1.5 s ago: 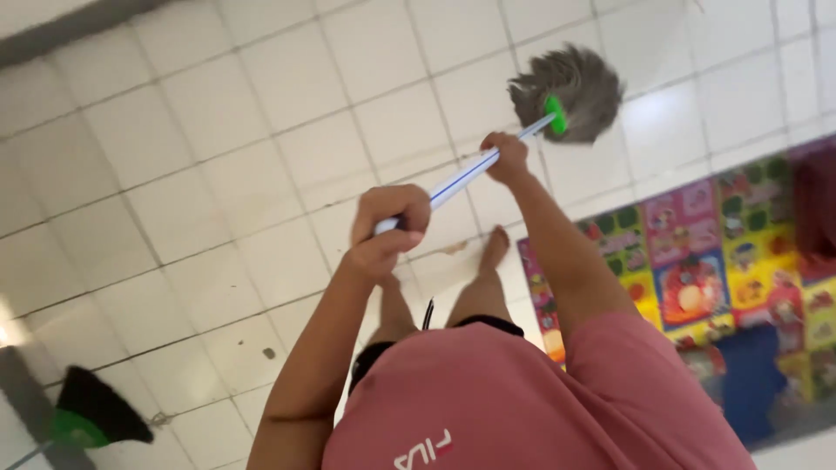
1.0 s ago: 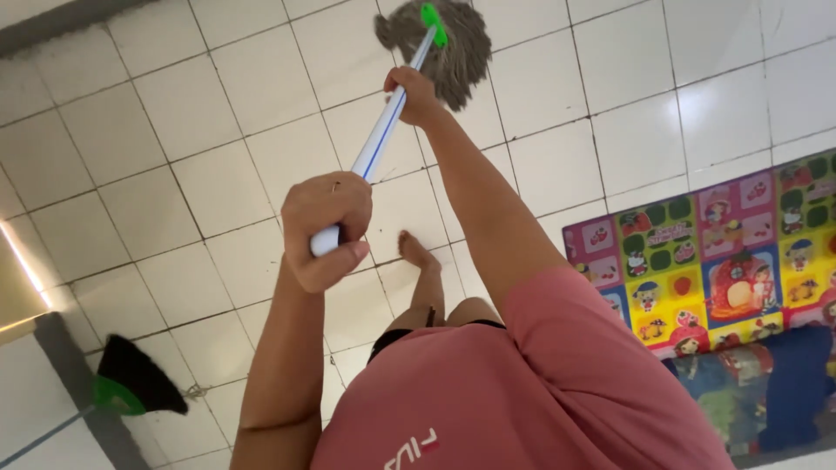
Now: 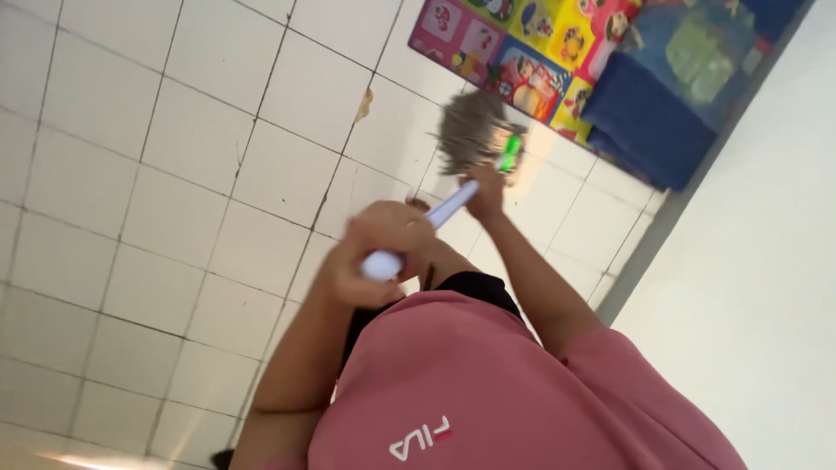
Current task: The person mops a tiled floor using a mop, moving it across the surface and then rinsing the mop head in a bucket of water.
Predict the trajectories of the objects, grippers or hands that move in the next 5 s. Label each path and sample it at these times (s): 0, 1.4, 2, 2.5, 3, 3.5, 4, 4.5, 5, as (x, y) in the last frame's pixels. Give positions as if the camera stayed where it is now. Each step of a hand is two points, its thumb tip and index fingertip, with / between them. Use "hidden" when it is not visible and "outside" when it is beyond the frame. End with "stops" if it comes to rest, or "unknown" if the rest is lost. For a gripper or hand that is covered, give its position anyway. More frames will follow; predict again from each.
string mop with white handle and green clamp: (469, 189) (718, 233) (670, 223) (779, 283) (708, 388) (656, 404) (735, 298) (585, 405) (633, 387)
left hand: (389, 295)/(390, 274) (789, 302)/(777, 281) outside outside outside (811, 439)/(802, 422) outside (688, 434)/(685, 426) outside/(760, 454)
right hand: (459, 180)/(464, 184) (642, 207)/(635, 212) (537, 188)/(544, 191) (666, 223)/(670, 228) (622, 330)/(626, 337) (577, 350)/(580, 350) (640, 227)/(648, 232) (531, 352)/(535, 357) (577, 319)/(577, 322)

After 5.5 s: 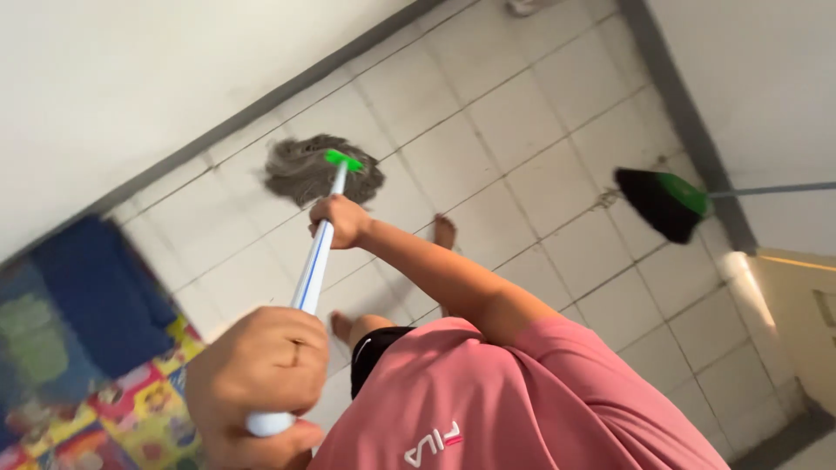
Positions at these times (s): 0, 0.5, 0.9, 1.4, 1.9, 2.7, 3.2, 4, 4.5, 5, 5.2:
string mop with white handle and green clamp: (325, 230) (537, 99) (368, 114) (371, 68) outside outside outside outside (596, 63) (785, 286) (812, 349)
left hand: (316, 433)/(306, 388) (502, 149)/(490, 144) (305, 167)/(300, 165) (491, 95)/(449, 83) outside outside outside outside (692, 48)/(687, 31) outside outside
right hand: (318, 231)/(325, 226) (509, 117)/(512, 116) (356, 148)/(361, 144) (334, 122)/(340, 118) (513, 3)/(519, 4) outside/(629, 2) (670, 32)/(674, 47) (498, 34)/(504, 43) (505, 71)/(510, 82) (667, 257)/(671, 261) (711, 312)/(710, 324)

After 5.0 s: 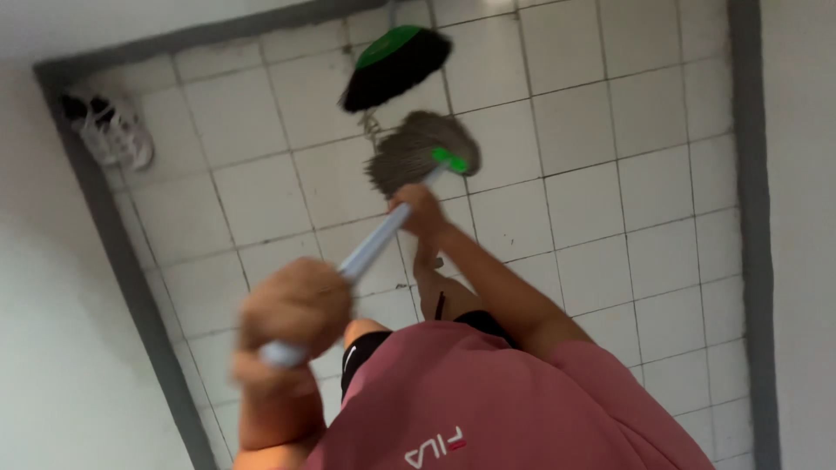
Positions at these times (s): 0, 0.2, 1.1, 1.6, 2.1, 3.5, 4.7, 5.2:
string mop with white handle and green clamp: (401, 213) (508, 159) (415, 247) (562, 115) outside outside outside outside
left hand: (300, 386)/(302, 353) (472, 270)/(468, 254) (508, 402)/(478, 402) outside/(816, 81) outside outside outside outside
right hand: (391, 211)/(396, 211) (481, 157)/(492, 165) (377, 260)/(375, 249) (463, 168)/(471, 164) (649, 6)/(654, 6) outside outside outside

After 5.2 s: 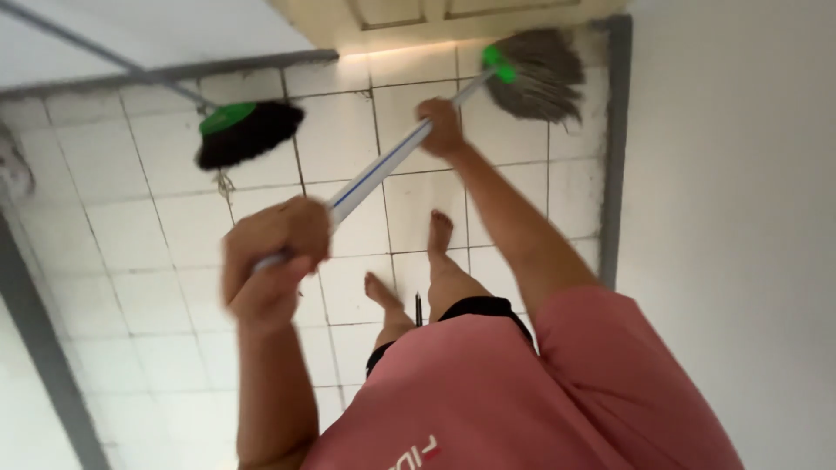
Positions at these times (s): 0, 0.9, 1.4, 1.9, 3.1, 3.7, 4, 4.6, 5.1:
string mop with white handle and green clamp: (425, 128) (409, 181) (427, 248) (182, 398) (385, 428) outside outside outside outside
left hand: (296, 273)/(297, 272) (253, 365)/(280, 336) (283, 347)/(293, 341) outside outside outside outside outside outside
right hand: (415, 132)/(422, 124) (413, 181)/(419, 172) (438, 229)/(449, 219) (222, 344)/(224, 338) (408, 360)/(410, 353) (261, 435)/(269, 428) (367, 442)/(375, 438) (515, 415)/(517, 415) outside

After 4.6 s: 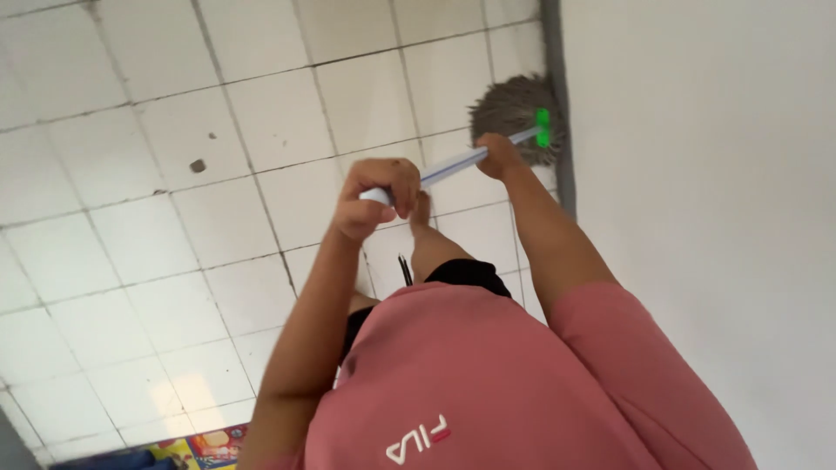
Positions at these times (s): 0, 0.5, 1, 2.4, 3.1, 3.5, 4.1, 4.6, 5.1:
string mop with white handle and green clamp: (479, 154) (234, 310) (183, 367) (293, 457) outside (39, 396) (29, 223) outside outside
left hand: (384, 217)/(394, 210) outside outside outside outside outside outside outside outside
right hand: (475, 153)/(477, 152) (278, 276)/(276, 267) (203, 326)/(211, 321) (320, 370)/(327, 366) (189, 458)/(192, 449) (159, 339)/(154, 336) (131, 192)/(98, 162) outside/(75, 464) (25, 394)/(28, 387)

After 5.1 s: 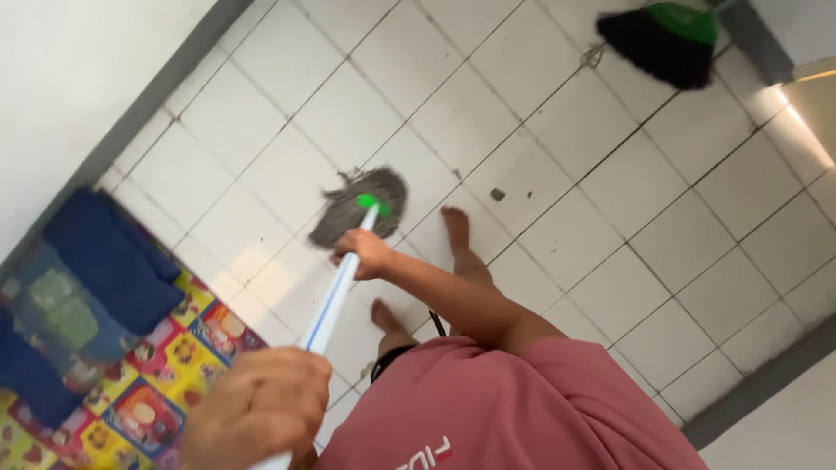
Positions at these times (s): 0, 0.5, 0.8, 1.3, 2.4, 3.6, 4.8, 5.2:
string mop with white handle and green clamp: (350, 262) outside (511, 4) (228, 333) (340, 36) (258, 384) outside outside
left hand: (306, 450)/(305, 426) (530, 48)/(532, 39) (484, 56)/(478, 57) outside (242, 137)/(246, 127) outside outside outside
right hand: (337, 261)/(342, 259) (529, 14)/(529, 14) (494, 38)/(510, 13) (253, 330)/(252, 320) (363, 74)/(370, 70) (278, 325)/(285, 319) (392, 428)/(397, 426) outside

